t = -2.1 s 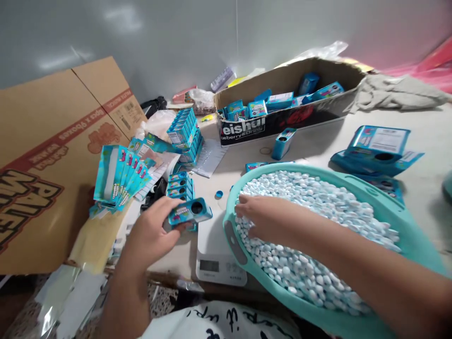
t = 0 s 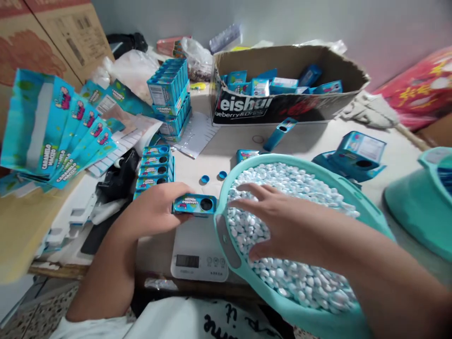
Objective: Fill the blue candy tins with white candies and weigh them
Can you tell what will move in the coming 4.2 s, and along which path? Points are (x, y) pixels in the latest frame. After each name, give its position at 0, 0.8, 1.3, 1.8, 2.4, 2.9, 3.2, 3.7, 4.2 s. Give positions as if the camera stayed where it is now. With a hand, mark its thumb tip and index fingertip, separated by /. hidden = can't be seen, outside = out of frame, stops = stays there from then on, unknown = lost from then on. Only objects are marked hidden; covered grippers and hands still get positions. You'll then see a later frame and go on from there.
blue candy tin: (195, 205) (291, 175) (279, 180) (279, 179) (277, 180) (281, 180) (276, 179) stops
handful of white candies: hidden (329, 198) (317, 163) (324, 165) (328, 161) (336, 160) (334, 167) (353, 156) (347, 171)
left hand: (188, 211)/(196, 201) (298, 183)/(291, 167) (292, 191)/(290, 171) (288, 188)/(289, 167) (286, 189)/(287, 168) stops
right hand: (252, 250)/(231, 210) (314, 208)/(305, 199) (314, 176)/(301, 168) (309, 178)/(300, 169) (306, 168)/(304, 165) (309, 157)/(303, 154) (303, 164)/(298, 158) (320, 155)/(309, 155) (308, 168)/(303, 176)

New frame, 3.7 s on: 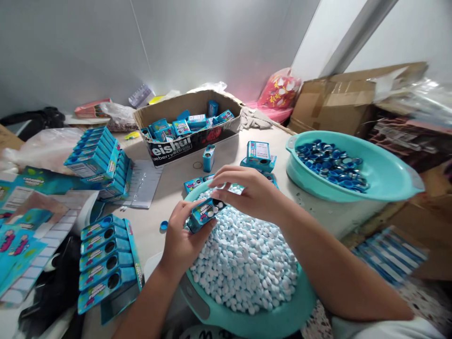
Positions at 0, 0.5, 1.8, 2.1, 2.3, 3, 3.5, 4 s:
right hand: (209, 195)/(208, 192) (214, 199)/(216, 204) (230, 204)/(230, 207) (219, 186)/(216, 184) (214, 197)/(210, 192) (227, 206)/(217, 193) (226, 208)/(223, 200) (217, 187)/(220, 188)

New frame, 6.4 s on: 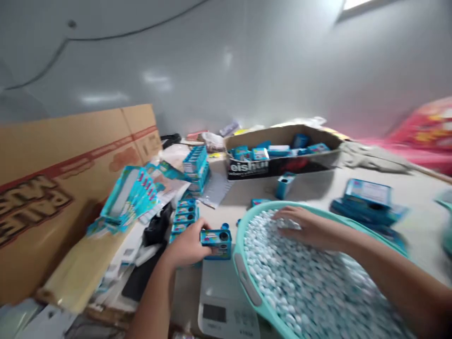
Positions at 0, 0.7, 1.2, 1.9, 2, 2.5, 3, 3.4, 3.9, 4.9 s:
left hand: (212, 247)/(209, 232) (225, 245)/(223, 230) (205, 232)/(211, 222) (214, 232)/(216, 225) (214, 232)/(215, 226) (213, 232)/(214, 223) (209, 227)/(209, 219) (213, 228)/(212, 220) (215, 229)/(214, 224) (214, 230)/(214, 224)
right hand: (269, 215)/(268, 212) (283, 256)/(266, 228) (267, 265)/(254, 261) unknown

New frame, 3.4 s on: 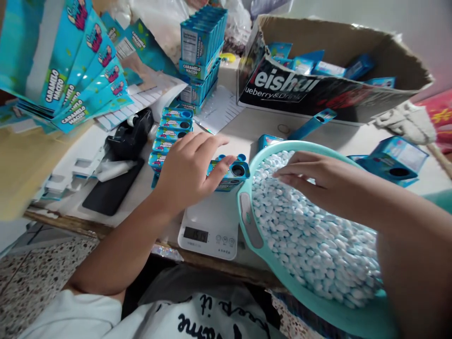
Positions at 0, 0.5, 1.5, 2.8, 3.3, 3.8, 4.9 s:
blue candy tin: (227, 174) (227, 174) (227, 174) (227, 174) (215, 173) (170, 191) (182, 173)
left hand: (235, 157)/(230, 145) (235, 159)/(230, 151) (233, 160)/(230, 151) (232, 157)/(230, 146) (226, 189)/(233, 159) (170, 191)/(190, 180) (192, 168)/(185, 147)
right hand: (280, 174)/(272, 181) (275, 193)/(273, 188) (262, 201)/(258, 199) (273, 190)/(271, 200) unknown

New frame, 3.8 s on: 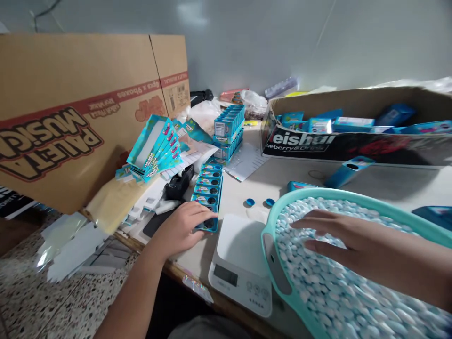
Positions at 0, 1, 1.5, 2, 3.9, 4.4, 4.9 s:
blue candy tin: (203, 223) (211, 210) stops
left hand: (203, 224)/(218, 216) (221, 208)/(216, 191) (222, 209)/(227, 194) (277, 199)/(277, 188) (226, 172)/(220, 166) (225, 168)/(214, 161) (316, 241)/(303, 229)
right hand: (301, 234)/(287, 229) (315, 234)/(299, 226) (328, 225)/(335, 225) (383, 181)/(355, 186) outside unknown

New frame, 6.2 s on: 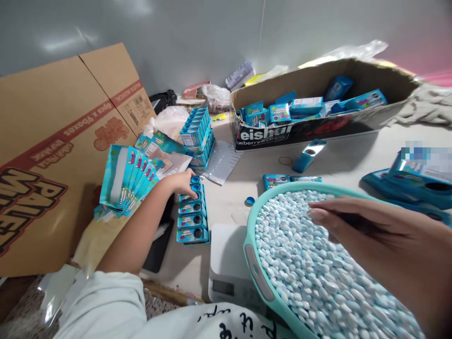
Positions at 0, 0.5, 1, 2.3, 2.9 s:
handful of blue caps: hidden (328, 224) (307, 233) hidden hidden
left hand: (194, 199)/(193, 175) (199, 198)/(206, 172) (297, 234)/(299, 228) (192, 209)/(198, 209) (195, 206)/(192, 187)

